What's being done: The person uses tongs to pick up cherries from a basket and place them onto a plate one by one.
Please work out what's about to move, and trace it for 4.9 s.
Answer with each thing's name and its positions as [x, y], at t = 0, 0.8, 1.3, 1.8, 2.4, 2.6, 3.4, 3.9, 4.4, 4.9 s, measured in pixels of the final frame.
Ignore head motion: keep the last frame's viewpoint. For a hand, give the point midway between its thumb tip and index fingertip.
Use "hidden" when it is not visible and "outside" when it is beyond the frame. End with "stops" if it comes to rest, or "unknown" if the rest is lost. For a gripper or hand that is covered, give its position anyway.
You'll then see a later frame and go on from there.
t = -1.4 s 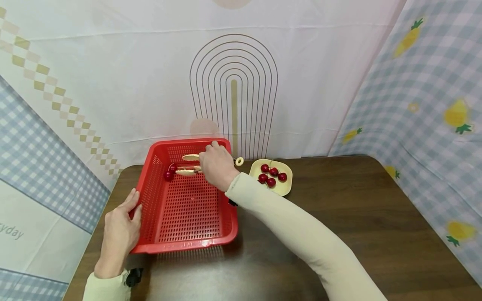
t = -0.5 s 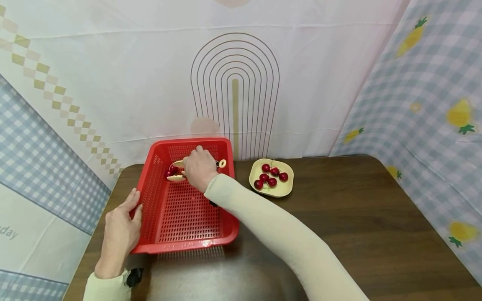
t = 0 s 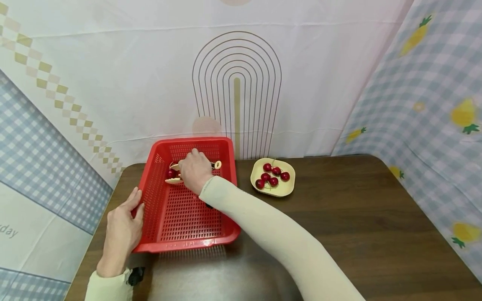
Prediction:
cream-tipped kitchen tongs: [192, 170] [194, 169] [199, 168] [204, 168] [207, 168] [211, 169] [225, 175] [233, 182] [239, 183] [253, 178]
dark red cherry: [172, 175] [171, 172] [174, 169] [176, 169] [178, 167] [181, 166] [191, 166] [199, 170] [206, 166] [221, 159]
right hand: [189, 172] [191, 171] [197, 171] [201, 171] [211, 169] [214, 170] [229, 180] [239, 187] [244, 186] [257, 184]

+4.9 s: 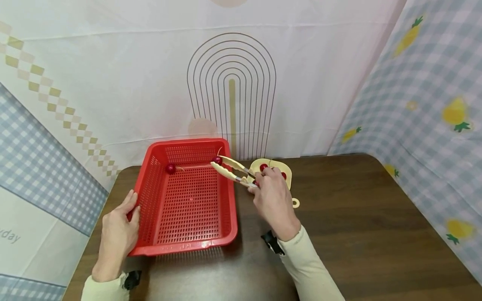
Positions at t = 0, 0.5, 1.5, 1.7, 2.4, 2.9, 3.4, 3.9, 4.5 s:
cream-tipped kitchen tongs: [249, 179] [263, 175] [280, 181] [281, 181] [282, 181] [279, 180] [271, 174] [268, 165] [254, 157]
dark red cherry: [217, 161] [233, 156] [255, 163] [257, 165] [258, 171] stops
right hand: [254, 184] [267, 180] [282, 184] [283, 187] [285, 186] [283, 185] [275, 182] [270, 174] [256, 166]

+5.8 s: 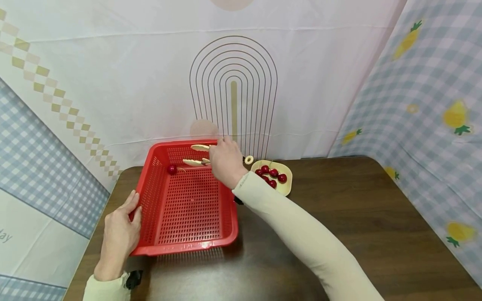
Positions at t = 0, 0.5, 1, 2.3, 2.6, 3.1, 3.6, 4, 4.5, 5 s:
cream-tipped kitchen tongs: [215, 156] [204, 162] [195, 164] [192, 168] [192, 167] [195, 165] [199, 164] [203, 165] [211, 169] [222, 173]
dark red cherry: [172, 169] [172, 169] [172, 169] [172, 169] [172, 168] [173, 165] [172, 163] [175, 163] [180, 164] [190, 166]
right hand: [220, 162] [204, 164] [194, 167] [189, 171] [190, 169] [193, 168] [197, 168] [205, 169] [215, 176] [226, 179]

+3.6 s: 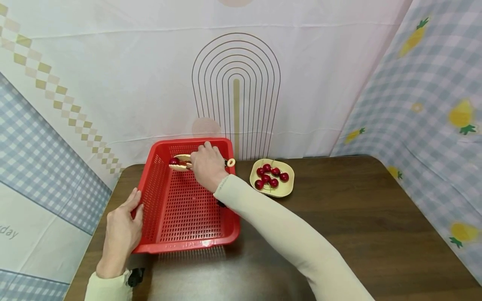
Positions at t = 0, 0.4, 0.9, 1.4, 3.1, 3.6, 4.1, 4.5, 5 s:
cream-tipped kitchen tongs: [200, 162] [205, 164] [213, 167] [224, 172] [255, 178] [269, 176] [281, 177] [290, 179] [300, 185]
dark red cherry: [174, 161] [176, 161] [182, 162] [192, 164] [223, 160] [236, 155] [249, 157] [260, 161] [268, 172]
right hand: [199, 166] [207, 167] [217, 175] [228, 177] [258, 183] [272, 179] [283, 179] [291, 180] [301, 193]

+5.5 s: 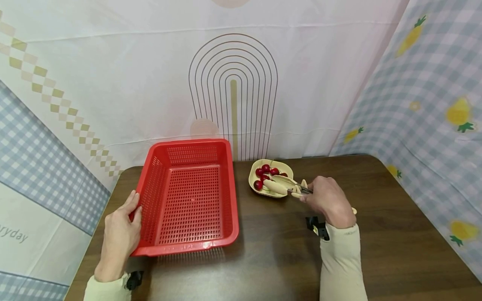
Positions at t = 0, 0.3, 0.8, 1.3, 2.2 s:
cream-tipped kitchen tongs: [304, 191] [305, 189] [306, 186] [324, 179] hidden
right hand: [305, 200] [305, 198] [307, 195] [321, 185] unknown

